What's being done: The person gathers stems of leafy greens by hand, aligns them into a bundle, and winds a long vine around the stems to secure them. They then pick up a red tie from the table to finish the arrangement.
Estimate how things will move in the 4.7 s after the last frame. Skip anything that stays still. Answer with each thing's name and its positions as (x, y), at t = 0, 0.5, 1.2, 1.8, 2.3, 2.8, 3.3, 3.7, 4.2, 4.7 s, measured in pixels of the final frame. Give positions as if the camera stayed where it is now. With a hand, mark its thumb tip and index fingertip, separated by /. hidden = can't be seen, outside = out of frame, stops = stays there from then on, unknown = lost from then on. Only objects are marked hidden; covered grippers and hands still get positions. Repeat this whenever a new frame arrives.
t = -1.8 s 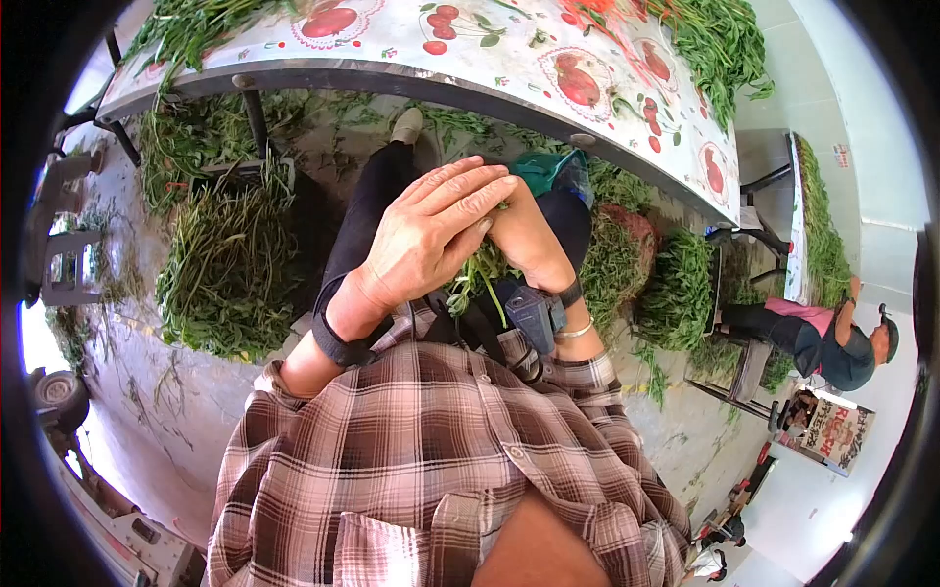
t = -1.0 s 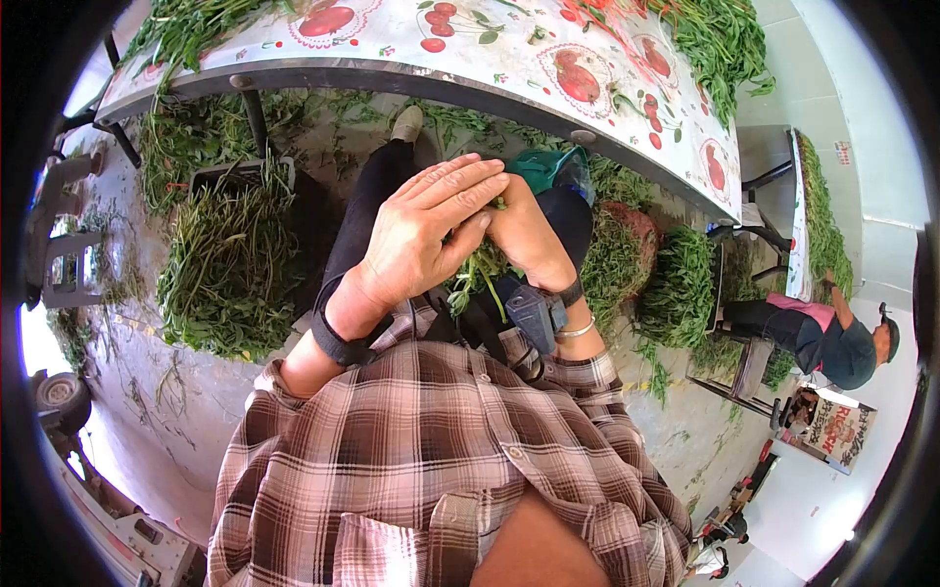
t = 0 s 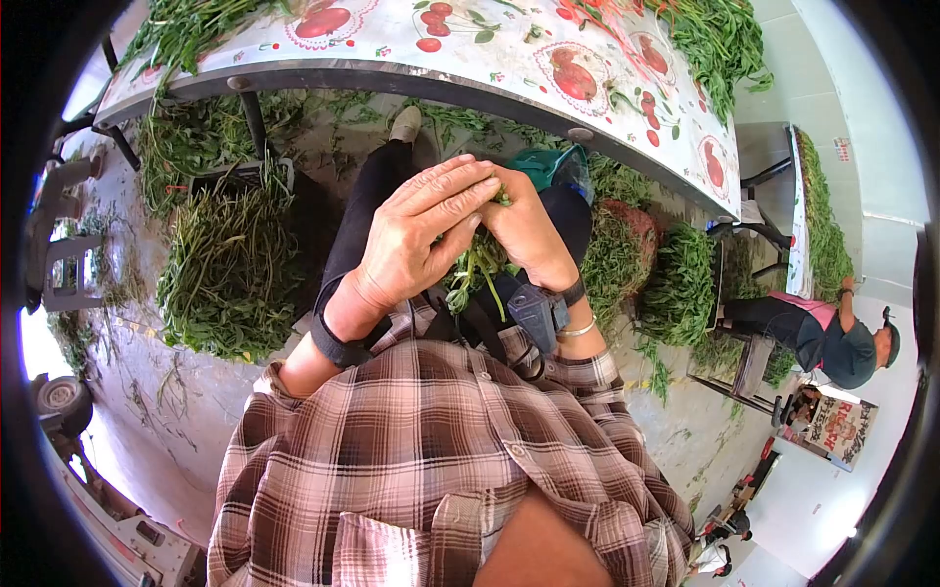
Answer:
bundle of trimmed leafy green stems: (479, 258) (477, 256) (477, 255) (473, 240) (477, 211) (473, 212) (463, 214) (478, 196) (500, 203) (510, 193)
left hand: (468, 215)/(495, 180) (461, 205)/(484, 172) (463, 208)/(481, 176) (481, 230)/(438, 132) (515, 235)/(500, 189) (498, 239)/(495, 207) (492, 234)/(499, 212) (453, 189)/(455, 153) outside outside
right hand: (465, 199)/(454, 180) (457, 208)/(450, 194) (450, 206)/(447, 200) (459, 173)/(451, 175) (470, 159)/(459, 130) (470, 160)/(471, 156) (457, 213)/(429, 179) (528, 137)/(512, 156) (557, 128)/(546, 158) (552, 130)/(545, 150)

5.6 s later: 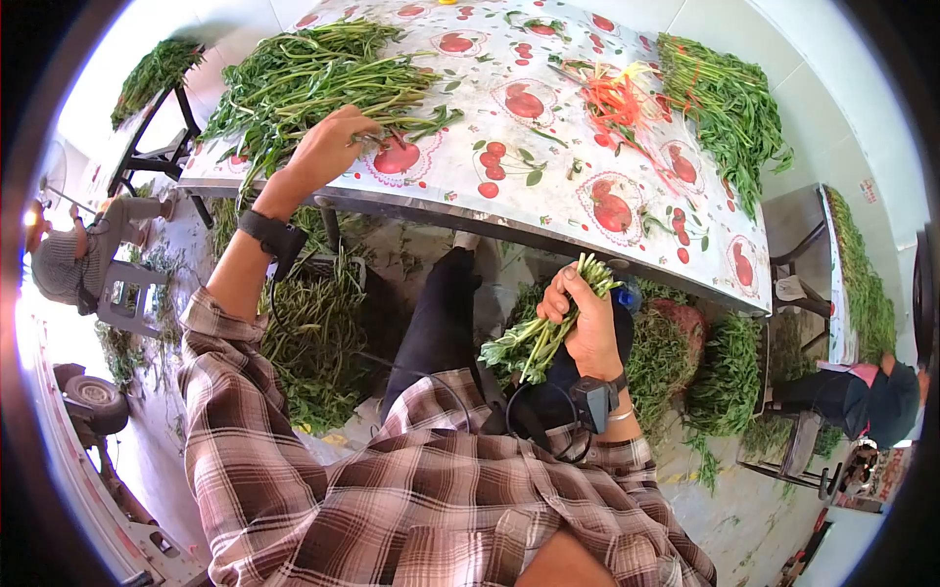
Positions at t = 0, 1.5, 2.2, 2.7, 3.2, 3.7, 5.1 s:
left hand: (358, 140)/(375, 129) (375, 132)/(382, 116) (378, 117)/(385, 108) (359, 115)/(373, 98) (348, 125)/(370, 104) (357, 124)/(371, 105) (371, 91)/(367, 82)

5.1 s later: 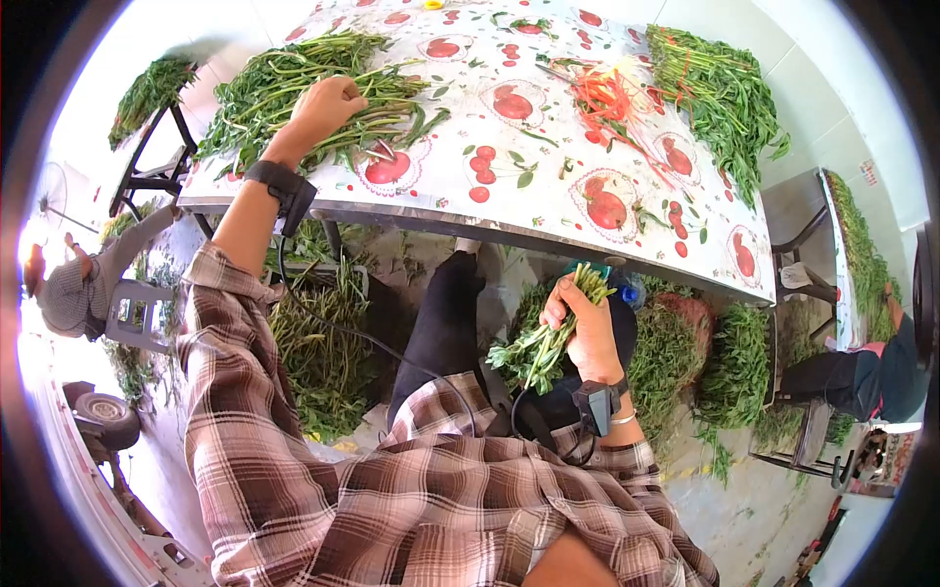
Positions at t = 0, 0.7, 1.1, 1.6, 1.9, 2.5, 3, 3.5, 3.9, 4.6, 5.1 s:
loose bunch of long leafy greens: hidden hidden hidden hidden hidden (333, 141) (325, 142) (316, 101) (261, 74) (169, 46) (266, 87)
left hand: (358, 102)/(355, 94) (366, 85)/(366, 66) (350, 78)/(354, 68) (342, 95)/(350, 81) (338, 111)/(342, 101) (383, 146)/(394, 138) (372, 148)/(373, 132) (329, 79)/(333, 72) (231, 16)/(242, 12) unknown

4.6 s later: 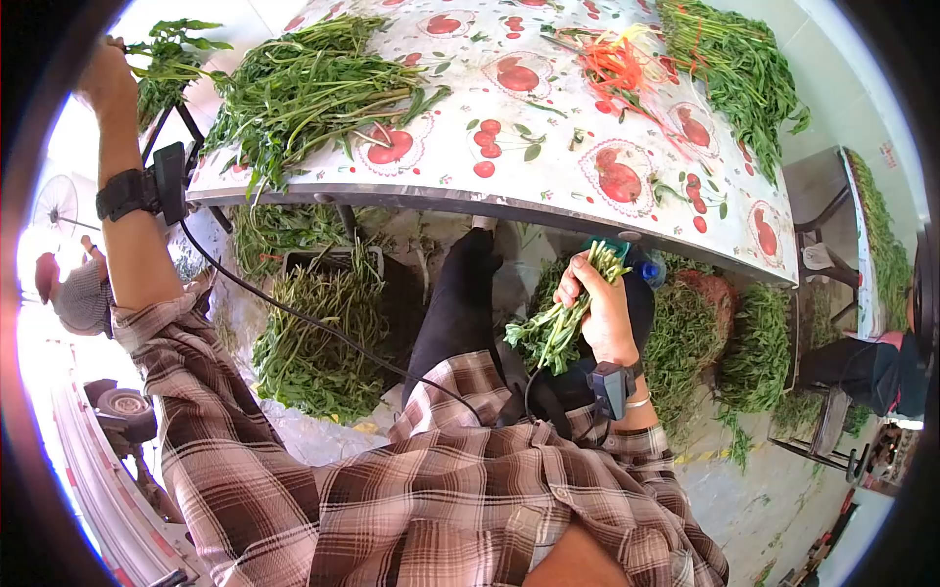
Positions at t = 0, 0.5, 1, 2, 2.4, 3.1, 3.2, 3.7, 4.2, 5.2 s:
bundle of trimmed leafy green stems: (562, 316) (558, 316) (560, 315) (563, 317) (562, 317) (560, 316) (563, 316) (556, 319) (550, 320) (364, 260)
loose bunch of long leafy greens: (159, 53) (258, 79) (316, 113) (317, 104) (298, 90) (226, 34) (215, 36) (275, 106) (286, 164) (283, 189)

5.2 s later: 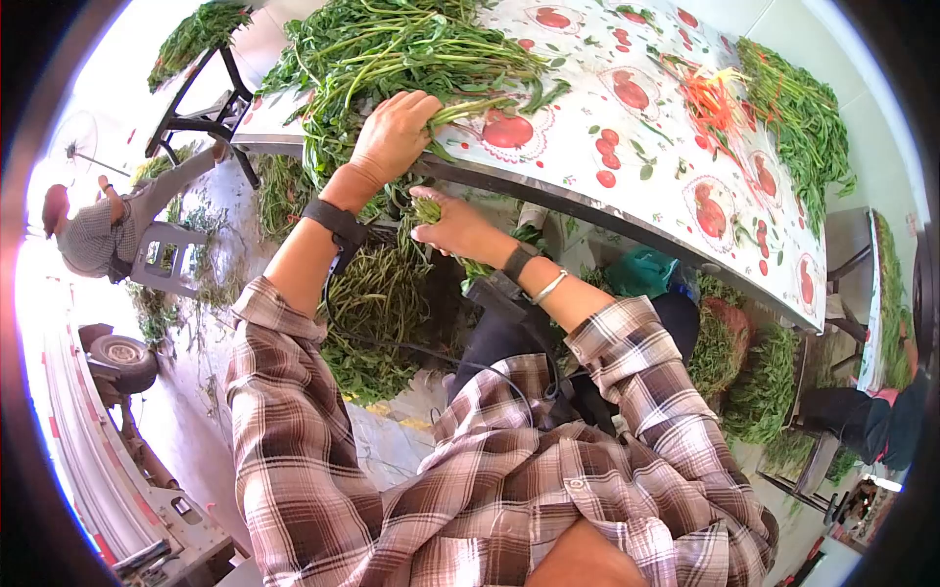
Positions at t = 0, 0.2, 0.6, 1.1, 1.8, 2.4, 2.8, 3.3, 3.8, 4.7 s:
bundle of trimmed leafy green stems: (448, 242) (432, 234) (507, 257) (537, 228) (548, 234) (556, 231) (559, 228) stops
loose bunch of long leafy greens: (374, 147) (370, 146) (378, 140) (424, 131) (380, 93) (268, 86) (396, 79) (407, 73) (394, 69) (395, 70)
left hand: (426, 129)/(435, 110) (426, 128)/(433, 109) (436, 111)/(425, 97) (476, 95)/(482, 78) (361, 18)/(383, 26) (221, 7)/(230, 22) (456, 53)/(444, 43) (446, 65)/(446, 46) (437, 61)/(433, 37) (442, 49)/(431, 36)
right hand: (415, 235)/(411, 195) (398, 222)/(400, 219) (475, 219)/(476, 222) (606, 140)/(594, 132) (584, 147)/(568, 144) (604, 147)/(591, 146) stops

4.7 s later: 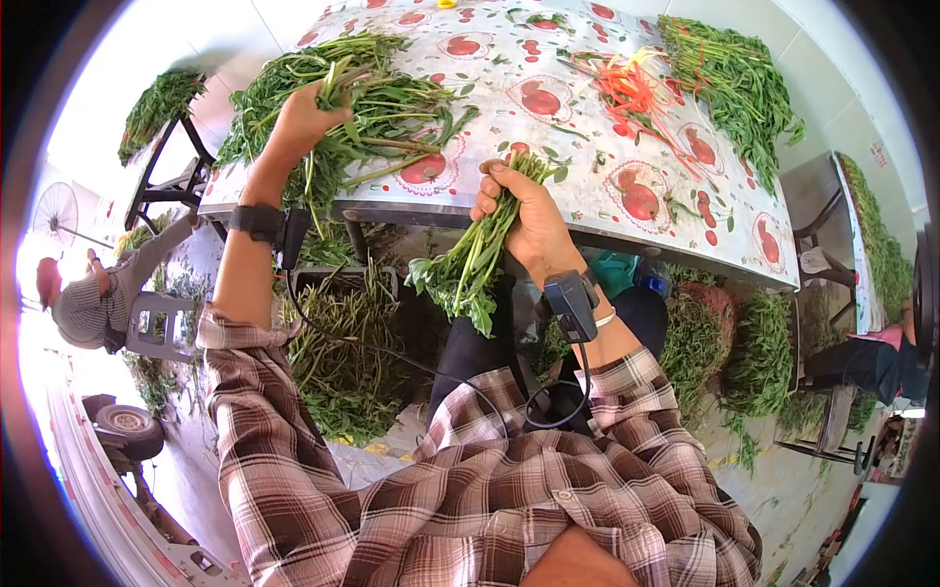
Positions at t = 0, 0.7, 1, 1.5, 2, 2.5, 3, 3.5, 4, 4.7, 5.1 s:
bundle of trimmed leafy green stems: (480, 247) (478, 249) (479, 249) (482, 245) (437, 261) (468, 236) (539, 210) (535, 233) (469, 272) (501, 318) (511, 329)
loose bunch of long leafy greens: (316, 132) (230, 97) (230, 94) (219, 82) (267, 95) (282, 169) (256, 169) (268, 244) (274, 250) (441, 322) (457, 330)
left hand: (350, 105)/(342, 94) (159, 58)/(184, 49) (132, 78)/(150, 56) (101, 102)/(130, 66) (125, 98)/(155, 59) (134, 146)/(160, 124) (128, 190)/(144, 178) (145, 190)/(153, 196) (143, 193)/(154, 199) (459, 272)/(460, 264) (476, 290)/(477, 282)
right hand: (498, 168)/(487, 169) (497, 169)/(487, 171) (497, 169)/(487, 172) (488, 172)/(476, 172) (425, 173)/(396, 174) (516, 132)/(493, 124) (615, 134)/(610, 153) (536, 174)/(522, 177) (431, 244)/(427, 244) (473, 317)/(469, 319) (487, 337)/(485, 332)

